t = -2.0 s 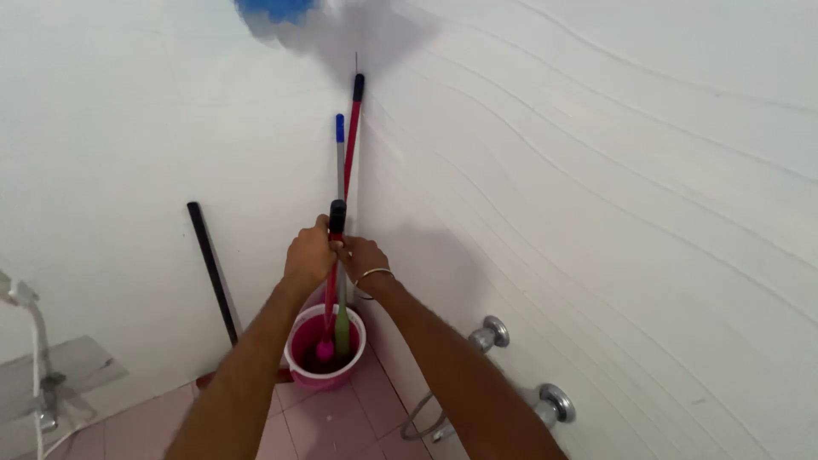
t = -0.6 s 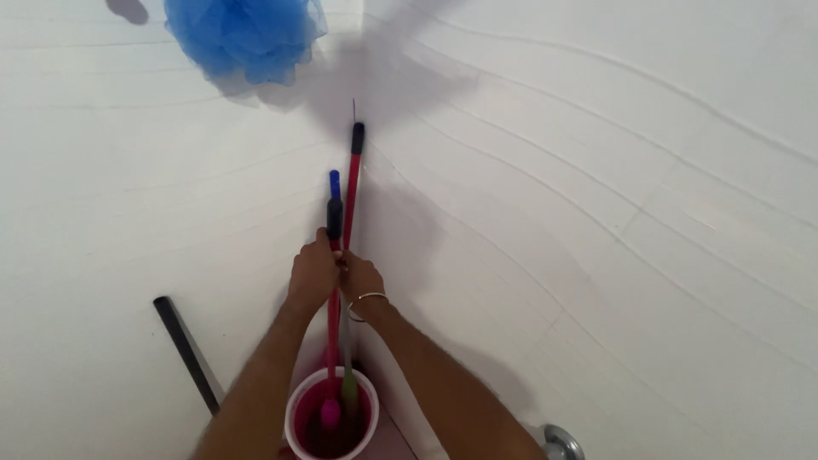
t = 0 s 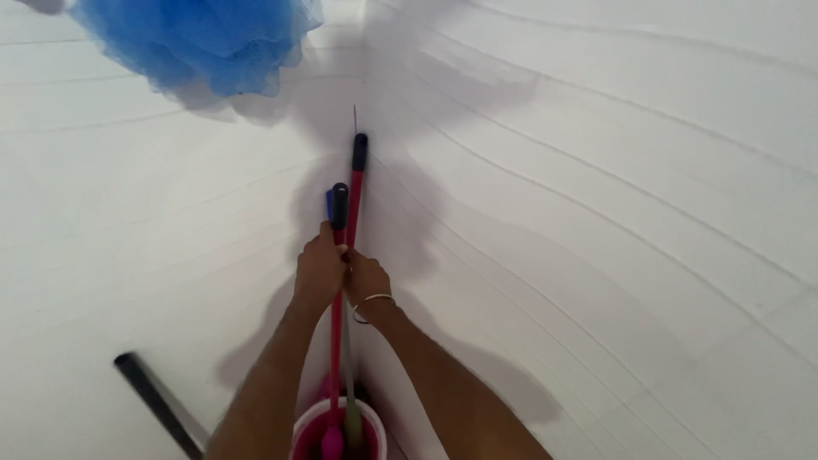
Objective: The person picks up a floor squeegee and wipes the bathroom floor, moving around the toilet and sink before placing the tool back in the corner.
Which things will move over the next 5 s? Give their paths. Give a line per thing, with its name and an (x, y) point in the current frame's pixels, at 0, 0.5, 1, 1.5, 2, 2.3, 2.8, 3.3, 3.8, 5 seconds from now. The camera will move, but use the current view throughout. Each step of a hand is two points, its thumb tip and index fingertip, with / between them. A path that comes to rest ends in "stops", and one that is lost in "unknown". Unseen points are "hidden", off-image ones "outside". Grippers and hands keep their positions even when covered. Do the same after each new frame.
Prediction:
floor squeegee with black handle and red blade: (166, 415) (166, 415) (166, 415) (166, 415) (166, 415) (166, 415) (208, 420) (183, 436) outside outside
red-handled broom with black grip and pink head: (336, 319) (331, 313) (326, 309) (343, 299) (363, 295) (373, 310) stops
left hand: (342, 257)/(330, 232) (342, 224)/(330, 210) (347, 214)/(335, 201) (351, 227)/(342, 213) (215, 289)/(213, 282) (146, 345)/(137, 330) (131, 350)/(122, 330) (89, 380)/(81, 378) outside/(22, 450) unknown
right hand: (344, 264)/(344, 257) (342, 238)/(342, 231) (344, 225)/(344, 225) (356, 224)/(357, 226) (354, 226)/(366, 232) (285, 287)/(317, 252) (196, 313)/(190, 292) (147, 397)/(132, 372) outside outside

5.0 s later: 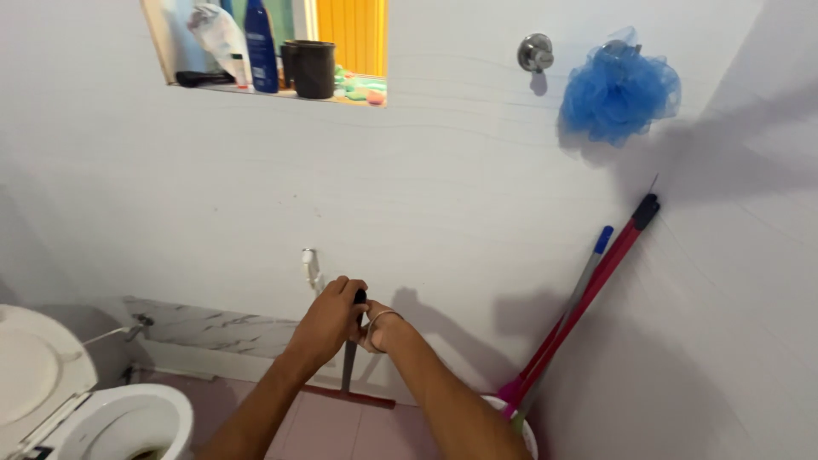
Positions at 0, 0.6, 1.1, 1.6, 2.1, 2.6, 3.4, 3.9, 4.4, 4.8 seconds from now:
floor squeegee with black handle and red blade: (350, 355) (318, 438) outside outside outside hidden hidden hidden hidden hidden
left hand: (359, 307)/(361, 290) (333, 367)/(328, 355) (356, 430)/(358, 409) outside outside unknown
right hand: (359, 299)/(357, 319) (329, 338)/(331, 359) (337, 375)/(343, 408) outside outside outside unknown

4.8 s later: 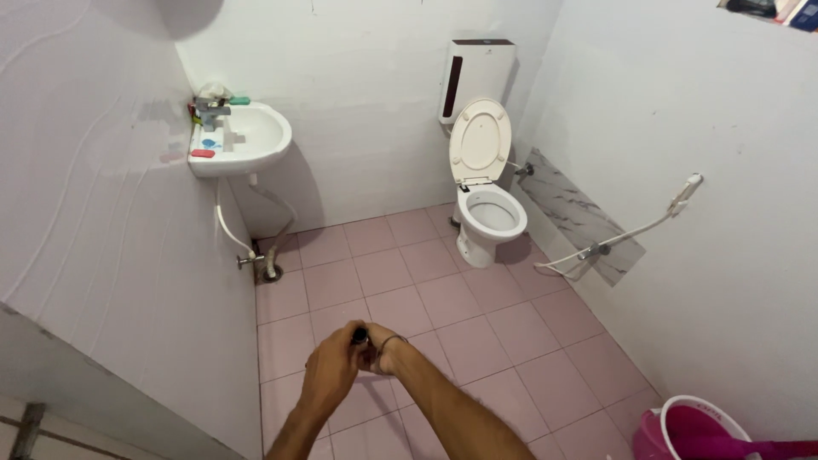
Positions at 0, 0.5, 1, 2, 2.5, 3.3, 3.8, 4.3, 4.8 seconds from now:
floor squeegee with black handle and red blade: (359, 337) (326, 375) (318, 384) (329, 378) (332, 380) (319, 385) (292, 396) (283, 391) (284, 361)
left hand: (357, 344)/(360, 325) (337, 376)/(328, 365) (332, 419)/(324, 400) (330, 404)/(342, 384) (339, 410)/(349, 397) (324, 423)/(335, 410) (295, 442)/(306, 428) (284, 438)/(291, 427) (287, 404)/(291, 398)
right hand: (355, 323)/(360, 336) (326, 360)/(322, 373) (320, 393)/(316, 408) (336, 406)/(335, 414) (341, 410)/(337, 418) (326, 420)/(326, 417) (292, 437)/(293, 439) (284, 435)/(282, 438) (286, 405)/(287, 403)

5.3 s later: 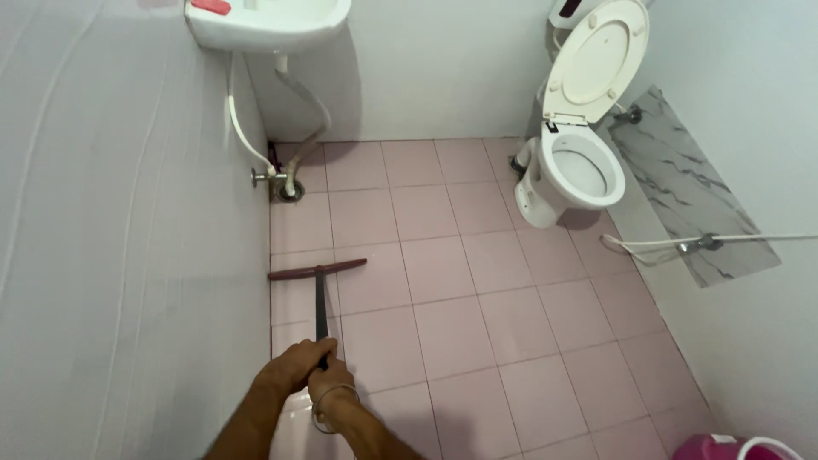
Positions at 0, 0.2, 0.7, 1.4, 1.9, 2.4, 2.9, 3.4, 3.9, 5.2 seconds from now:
floor squeegee with black handle and red blade: (321, 309) (313, 279) (310, 219) (326, 192) (322, 206) (312, 204) (318, 212) (354, 247) (365, 305) (446, 347)
left hand: (325, 366)/(328, 359) (316, 333)/(321, 328) (312, 266)/(318, 257) (341, 215)/(341, 229) (341, 245)/(341, 246) (340, 247)/(341, 231) (352, 267)/(360, 238) (395, 295)/(400, 261) (416, 345)/(425, 307) (484, 377)/(484, 341)
right hand: (320, 366)/(315, 363) (313, 334)/(314, 327) (312, 262)/(307, 263) (334, 230)/(329, 221) (334, 237)/(330, 243) (336, 236)/(327, 234) (351, 250)/(335, 250) (399, 277)/(389, 285) (429, 339)/(434, 355) (511, 383)/(512, 402)

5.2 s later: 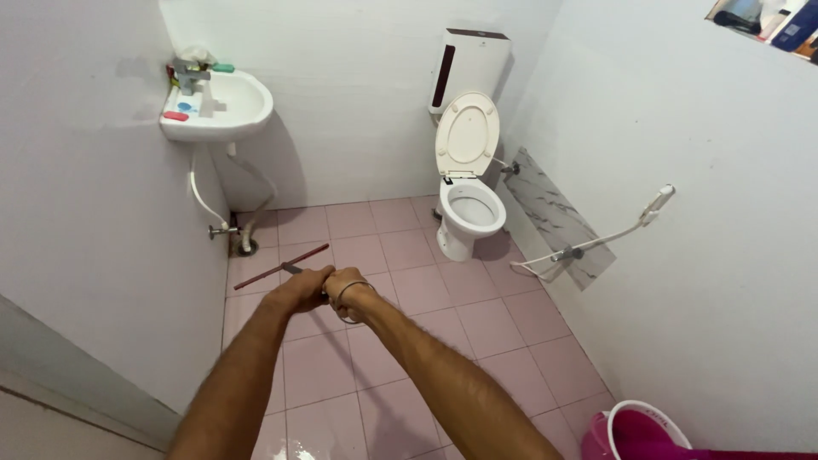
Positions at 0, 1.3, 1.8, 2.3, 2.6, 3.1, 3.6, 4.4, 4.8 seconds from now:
floor squeegee with black handle and red blade: (295, 271) (311, 274) (348, 277) (392, 299) (402, 311) (398, 321) (402, 335) (405, 334) (388, 308)
left hand: (330, 296)/(332, 278) (343, 303)/(344, 284) (377, 301)/(377, 284) (418, 322)/(418, 307) (427, 340)/(426, 327) (423, 352)/(421, 339) (425, 367)/(427, 363) (426, 378)/(430, 364) (406, 350)/(410, 337)
right hand: (328, 282)/(327, 290) (345, 288)/(340, 294) (383, 289)/(380, 293) (426, 308)/(420, 313) (432, 329)/(422, 331) (425, 343)/(417, 341) (428, 359)/(421, 359) (432, 368)/(429, 364) (413, 336)/(410, 334)

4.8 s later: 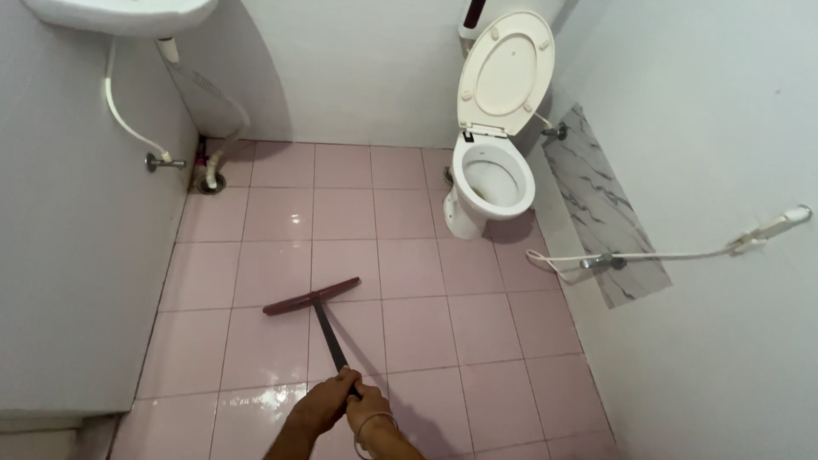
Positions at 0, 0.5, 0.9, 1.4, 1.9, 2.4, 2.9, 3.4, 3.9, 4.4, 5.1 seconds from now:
floor squeegee with black handle and red blade: (331, 337) (308, 272) (301, 227) (292, 170) (273, 134) (269, 127) (271, 117) (300, 82) (318, 69) (285, 76) (306, 107)
left hand: (346, 403)/(357, 384) (323, 325)/(333, 309) (319, 270)/(325, 260) (313, 207)/(318, 200) (298, 166)/(301, 160) (298, 160)/(298, 157) (305, 147)/(303, 140) (337, 115)/(334, 108) (355, 107)/(354, 94) (333, 111)/(335, 96) (364, 135)/(360, 116)
right hand: (353, 395)/(354, 384) (332, 318)/(333, 311) (323, 262)/(322, 260) (315, 194)/(312, 202) (297, 157)/(294, 162) (294, 143)/(293, 148) (301, 131)/(301, 136) (335, 93)/(328, 95) (362, 76)/(357, 82) (336, 76)/(336, 88) (365, 103)/(369, 119)

